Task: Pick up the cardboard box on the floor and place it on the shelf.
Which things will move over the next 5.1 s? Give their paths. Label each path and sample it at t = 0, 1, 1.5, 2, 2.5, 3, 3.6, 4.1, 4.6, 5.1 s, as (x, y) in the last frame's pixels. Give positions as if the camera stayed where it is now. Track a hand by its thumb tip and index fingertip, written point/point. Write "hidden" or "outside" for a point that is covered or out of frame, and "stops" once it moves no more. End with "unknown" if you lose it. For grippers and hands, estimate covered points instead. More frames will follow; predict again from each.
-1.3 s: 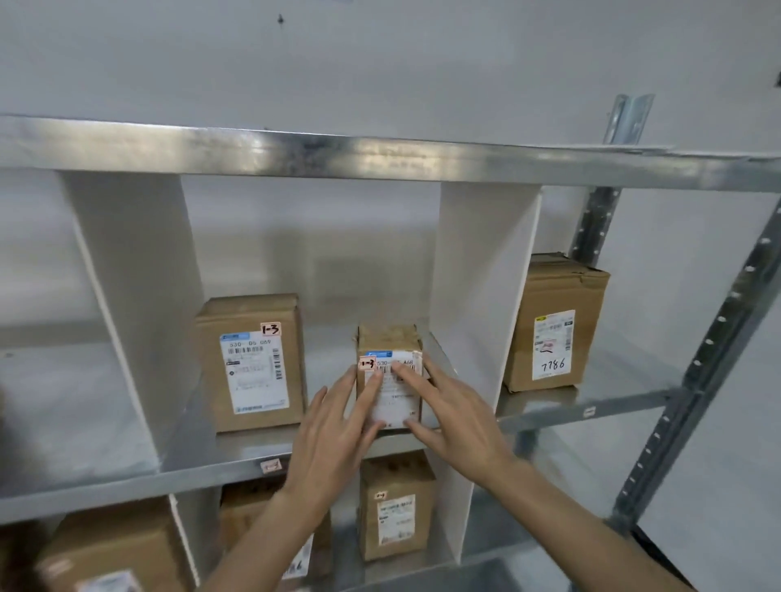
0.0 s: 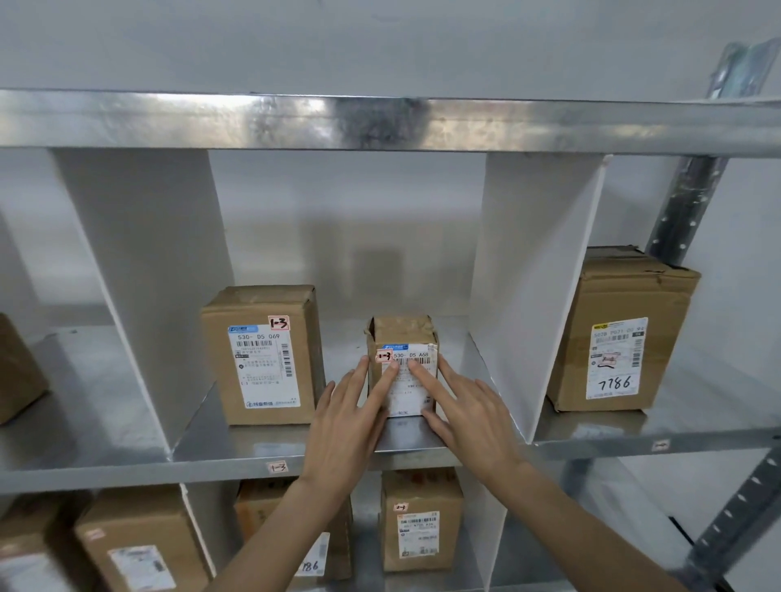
small cardboard box with blue-and-white label: (403, 365) (364, 383) hidden hidden hidden hidden hidden hidden hidden hidden
left hand: (386, 413)/(386, 360) (273, 436)/(253, 364) unknown
right hand: (424, 411)/(419, 358) (305, 424)/(316, 355) unknown

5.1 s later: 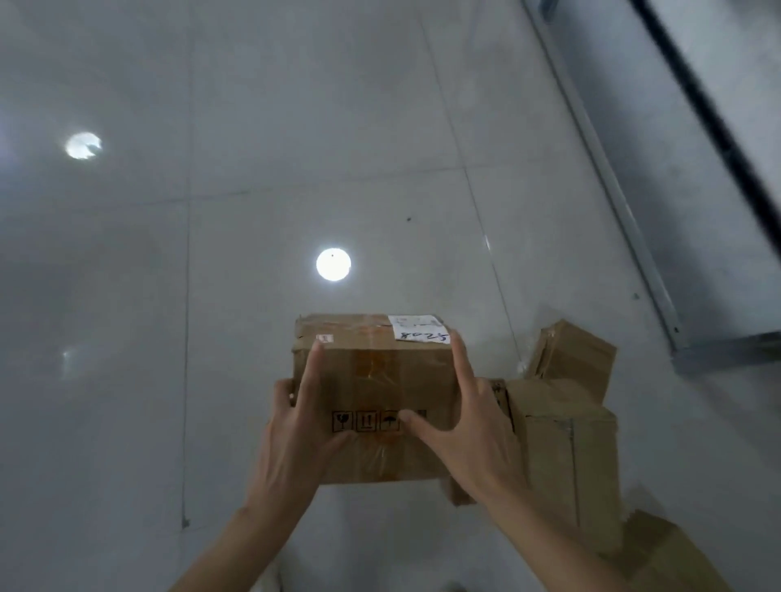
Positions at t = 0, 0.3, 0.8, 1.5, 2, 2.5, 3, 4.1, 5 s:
cardboard box with orange tape, marked 8025: (376, 397) (404, 241) hidden hidden hidden hidden hidden hidden hidden
left hand: (357, 436)/(318, 343) (392, 293)/(295, 155) unknown
right hand: (398, 413)/(463, 331) (481, 262)/(583, 147) unknown

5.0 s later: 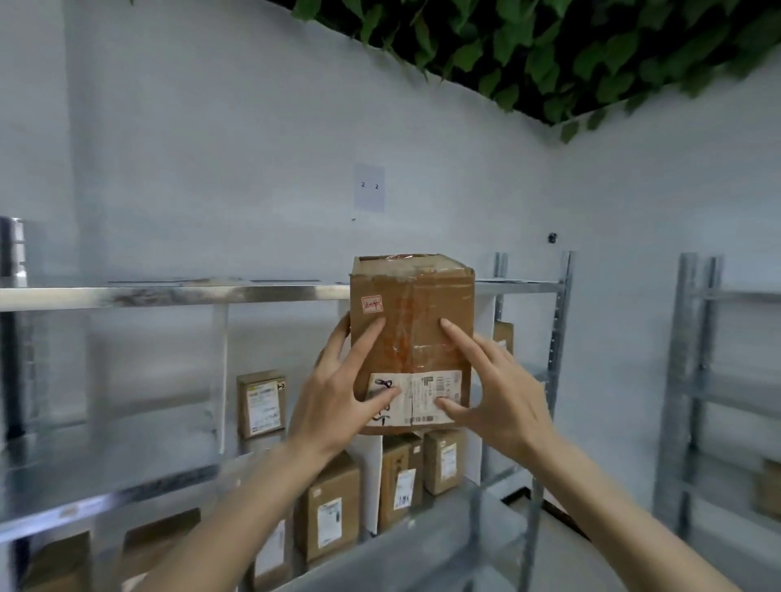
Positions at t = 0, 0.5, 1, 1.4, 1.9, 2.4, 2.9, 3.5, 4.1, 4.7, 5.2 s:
cardboard box with orange tape, marked 8025: (411, 344) (560, 364) (582, 355) (590, 357) (592, 397) (565, 432) (531, 437) (505, 442) (503, 441) (488, 436) (483, 433)
left hand: (400, 391)/(379, 315) (551, 397)/(535, 342) (578, 377)/(563, 342) (589, 376)/(573, 347) (600, 421)/(581, 393) (577, 459)/(560, 434) (539, 465)/(528, 441) (513, 471)/(507, 449) (510, 470)/(506, 451) (493, 475)/(492, 451) (489, 471)/(487, 447)
right hand: (434, 409)/(448, 315) (576, 411)/(592, 349) (594, 390)/(605, 346) (603, 385)/(608, 347) (607, 427)/(603, 388) (583, 464)/(578, 428) (547, 466)/(542, 436) (522, 472)/(518, 447) (520, 468)/(517, 447) (508, 467)/(505, 441) (501, 464)/(499, 437)

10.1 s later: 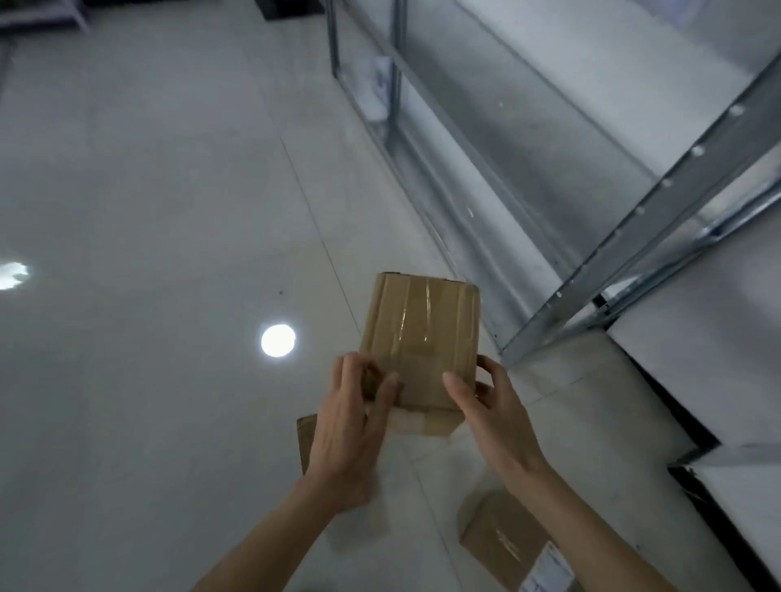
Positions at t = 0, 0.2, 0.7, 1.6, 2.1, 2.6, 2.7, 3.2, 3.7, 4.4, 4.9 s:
tall cardboard box with red-and-white label, marked 7786: (420, 352) (485, 241) hidden hidden hidden hidden hidden hidden hidden hidden hidden
left hand: (396, 377)/(382, 373) (470, 296)/(373, 134) unknown
right hand: (445, 369)/(465, 352) (536, 300)/(647, 140) unknown

